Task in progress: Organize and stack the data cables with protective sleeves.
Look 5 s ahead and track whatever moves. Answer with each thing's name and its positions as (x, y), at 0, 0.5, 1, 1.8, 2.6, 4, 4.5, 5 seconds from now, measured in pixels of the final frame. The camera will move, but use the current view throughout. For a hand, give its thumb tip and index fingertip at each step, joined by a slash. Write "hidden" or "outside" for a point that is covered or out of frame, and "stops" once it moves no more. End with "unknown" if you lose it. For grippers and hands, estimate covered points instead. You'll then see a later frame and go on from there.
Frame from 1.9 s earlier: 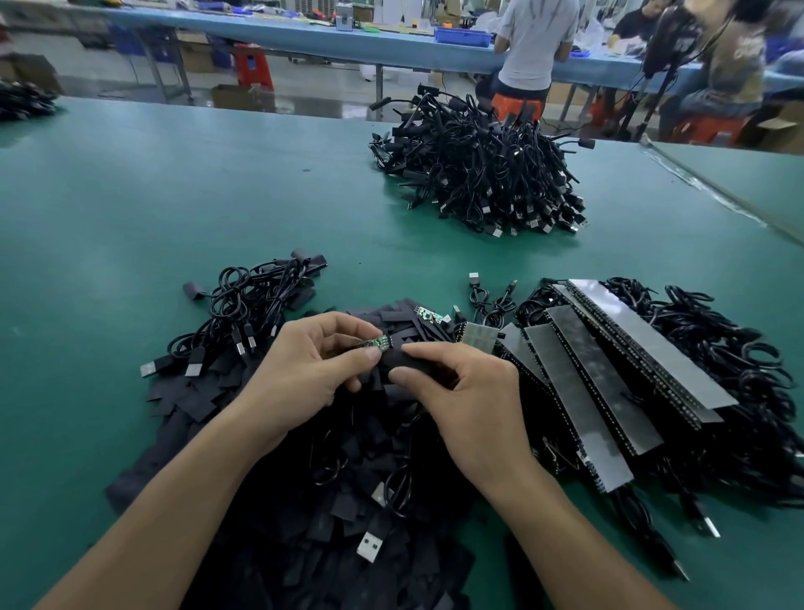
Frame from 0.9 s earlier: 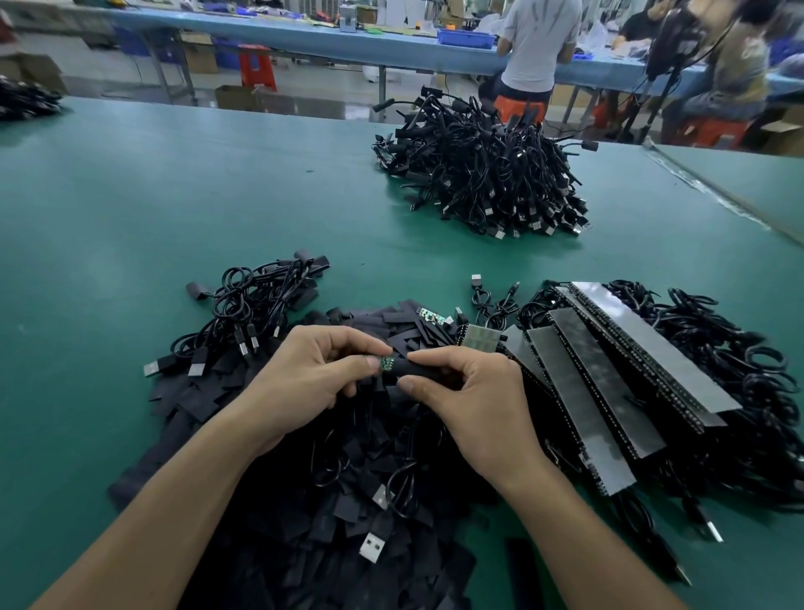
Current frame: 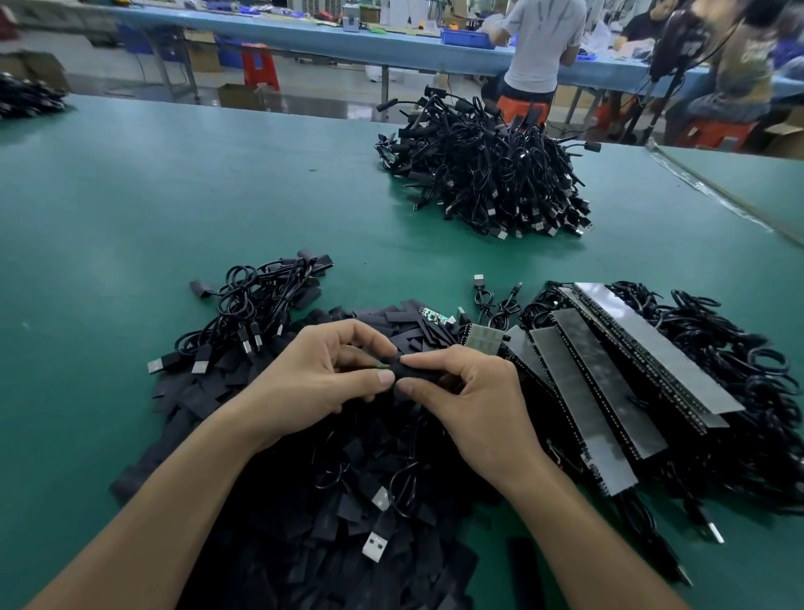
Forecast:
black USB cable with circuit board: (334, 453) (332, 453) (330, 453) (331, 454) (391, 408) (307, 273) (294, 289) (294, 289)
black protective sleeve: (415, 371) (414, 372) (412, 376) (402, 365) (458, 304) (357, 283) stops
black USB cable with circuit board: (403, 488) (403, 488) (403, 488) (403, 488) (403, 488) (406, 465) (417, 388) (403, 374)
left hand: (390, 375)/(390, 357) (377, 375)/(370, 358) (378, 378)/(375, 362) (382, 375)/(374, 359) (413, 345)/(384, 361) (352, 317)/(353, 306) (442, 379)/(443, 374) (430, 324)/(430, 349)
right hand: (398, 384)/(400, 355) (396, 388)/(401, 356) (397, 388)/(400, 357) (414, 360)/(418, 349) (474, 306)/(481, 305) (476, 427)/(485, 419) (442, 338)/(435, 329) (447, 327)/(463, 268)

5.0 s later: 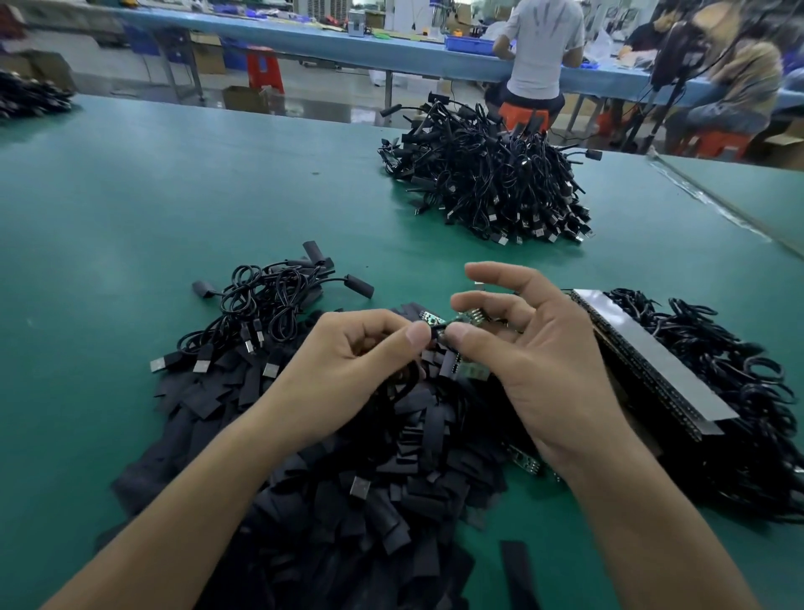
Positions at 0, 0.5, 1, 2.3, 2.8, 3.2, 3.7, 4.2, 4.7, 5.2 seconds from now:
black USB cable with circuit board: (404, 377) (332, 420) (317, 428) (314, 440) (313, 441) (314, 441) (315, 445) (306, 446) (306, 449) (313, 441)
black protective sleeve: hidden (408, 407) (409, 406) (449, 349) (448, 350) (448, 354) (436, 360) (429, 366) (425, 373) (413, 351)
left hand: (431, 328)/(431, 353) (353, 317)/(356, 327) (368, 319)/(363, 333) (386, 344)/(394, 344) (388, 345)/(397, 343) (393, 351)/(397, 350) (394, 355)/(408, 353) (390, 371)/(395, 355) (394, 379)/(391, 360) (390, 366)/(377, 355)
right hand: (447, 331)/(464, 274) (409, 444)/(416, 392) (408, 408)/(413, 399) (429, 358)/(437, 337) (429, 366)/(438, 337) (427, 368)/(435, 342) (417, 376)/(421, 346) (412, 378)/(416, 350) (410, 385)/(412, 356) (409, 364)/(426, 322)

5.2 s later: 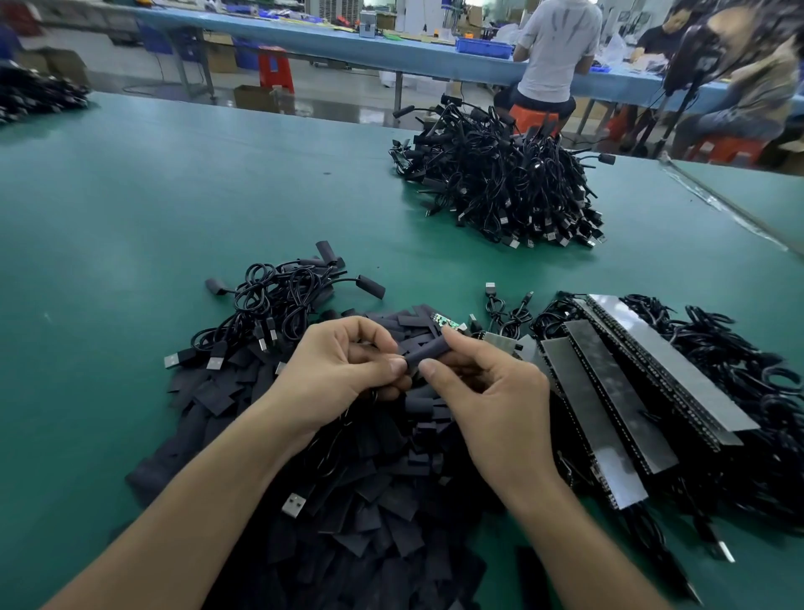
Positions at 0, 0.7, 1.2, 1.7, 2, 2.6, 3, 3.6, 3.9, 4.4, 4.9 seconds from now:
black USB cable with circuit board: (334, 440) (415, 342) (307, 283) (318, 290) (318, 290) (318, 290) hidden hidden hidden hidden hidden
black protective sleeve: (427, 352) (494, 297) (356, 286) (367, 279) stops
green circuit board panel with cables: (499, 343) (499, 343) (488, 360) (561, 290) (561, 254) (434, 330) (406, 260) (310, 268) (284, 270) (327, 282) (323, 266)
small two-board panel with cables: hidden hidden hidden hidden hidden hidden (503, 343) (484, 347) (535, 273) (523, 314) (505, 343)
left hand: (402, 367)/(390, 356) (426, 370)/(420, 352) (297, 288)/(270, 244) (354, 313)/(317, 259) (439, 342)/(437, 317) (424, 312)/(439, 334) (371, 244)/(390, 253) (286, 231)/(314, 255) (273, 238)/(298, 248) (299, 253)/(344, 259) (344, 272)/(366, 255)
right hand: (422, 366)/(439, 323) (509, 306)/(521, 300) (486, 370)/(480, 319) (544, 276)/(560, 277) (561, 262)/(577, 255) (449, 354)/(440, 363) (451, 436)/(442, 375) (471, 359)/(464, 344) (528, 280)/(528, 243) (516, 326)/(514, 331) (506, 336)/(519, 359)

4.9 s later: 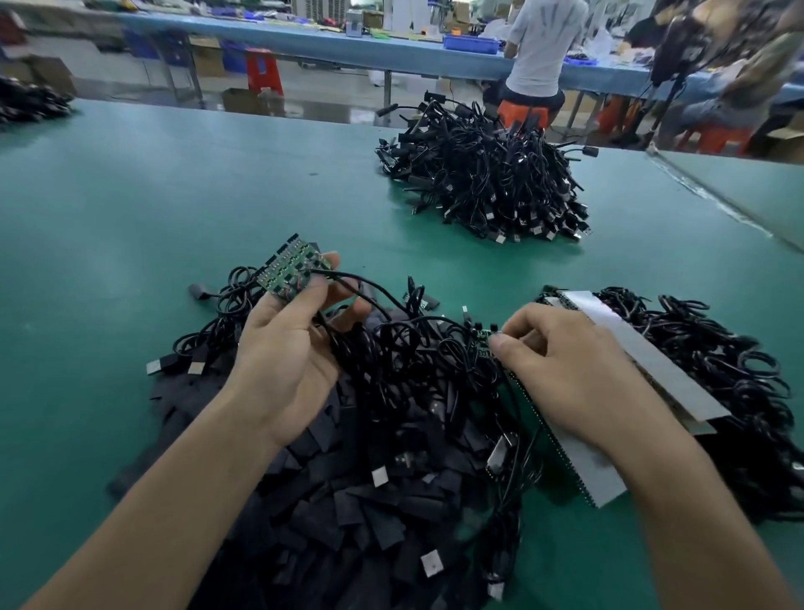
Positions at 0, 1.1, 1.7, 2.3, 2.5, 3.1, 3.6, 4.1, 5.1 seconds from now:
green circuit board panel with cables: (293, 268) (284, 272) (305, 279) (294, 269) (345, 281) (375, 302) (315, 256) (316, 256) (419, 307)
small two-board panel with cables: (487, 340) (499, 327) (565, 288) (492, 313) (454, 357) (494, 316) (591, 274) hidden hidden
left hand: (322, 273)/(344, 256) (351, 279)/(350, 267) (363, 304)/(375, 325) (363, 280)/(353, 286) (409, 310)/(375, 305) (439, 352)/(443, 331) (361, 278)/(390, 281) (338, 261)/(345, 326) (430, 329)/(423, 321)
right hand: (487, 333)/(499, 355) (451, 325)/(441, 333) (534, 259)/(508, 276) (395, 368)/(413, 336) (413, 380)/(432, 394) (434, 327)/(428, 356) (509, 283)/(503, 298) (470, 348)/(473, 242) (434, 304)/(430, 308)

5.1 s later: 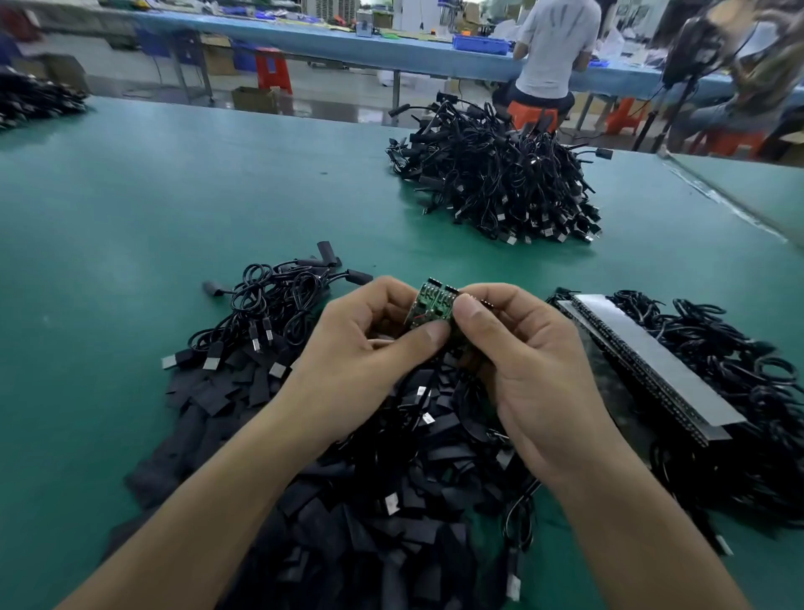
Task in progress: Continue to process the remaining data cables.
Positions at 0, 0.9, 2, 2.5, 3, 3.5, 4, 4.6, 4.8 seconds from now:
green circuit board panel with cables: (438, 307) (445, 325) (447, 326) (419, 342) (524, 325) hidden hidden hidden hidden
black USB cable with circuit board: hidden hidden hidden (386, 376) (293, 361) (363, 379) (369, 391) (394, 359) (392, 359)
black protective sleeve: hidden hidden hidden hidden hidden hidden (414, 390) (432, 368) (440, 359)
left hand: (449, 329)/(442, 321) (437, 326)/(436, 332) (446, 325)/(430, 338) (404, 311)/(414, 332) (313, 232)/(336, 249) (379, 331)/(383, 320) (386, 344)/(402, 333) (427, 355)/(427, 356) (424, 357)/(421, 361)
right hand: (454, 304)/(450, 307) (450, 315)/(420, 324) (443, 317)/(410, 320) (425, 321)/(388, 332) (517, 293)/(506, 288) (421, 385)/(416, 342) (412, 386)/(417, 370) (418, 365)/(424, 360) (420, 369)/(426, 352)

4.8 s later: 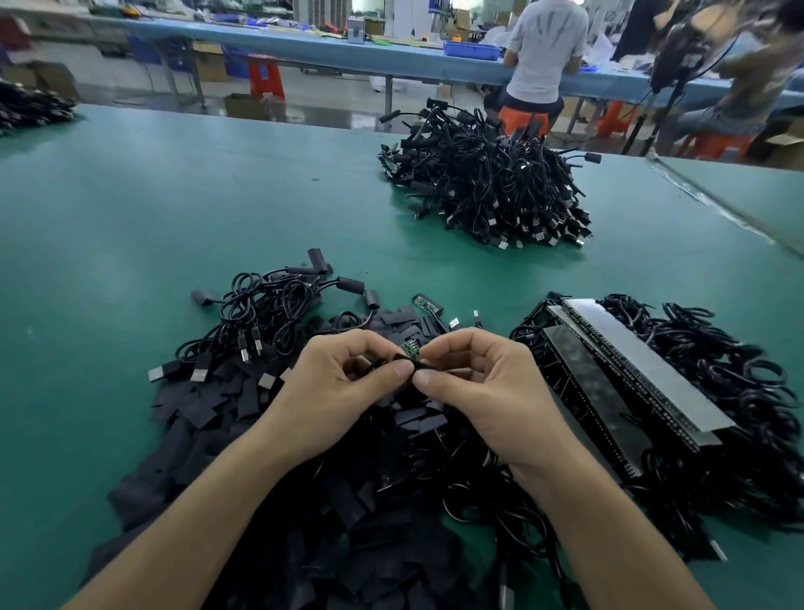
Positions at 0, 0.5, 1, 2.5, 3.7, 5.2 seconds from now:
black USB cable with circuit board: (382, 367) (377, 392) (371, 397) (367, 409) (366, 415) (347, 423)
black protective sleeve: (430, 367) (429, 359) (452, 349) (438, 376) (435, 385) (432, 381)
left hand: (414, 365)/(411, 369) (399, 350)/(405, 363) (390, 354)/(394, 336) (407, 371)/(407, 350) (403, 371)/(406, 385) (403, 395)/(401, 366)
right hand: (410, 377)/(416, 360) (416, 371)/(409, 341) (438, 352)/(436, 325) (419, 383)/(410, 358) (408, 388)/(403, 360) (404, 393)/(403, 365)

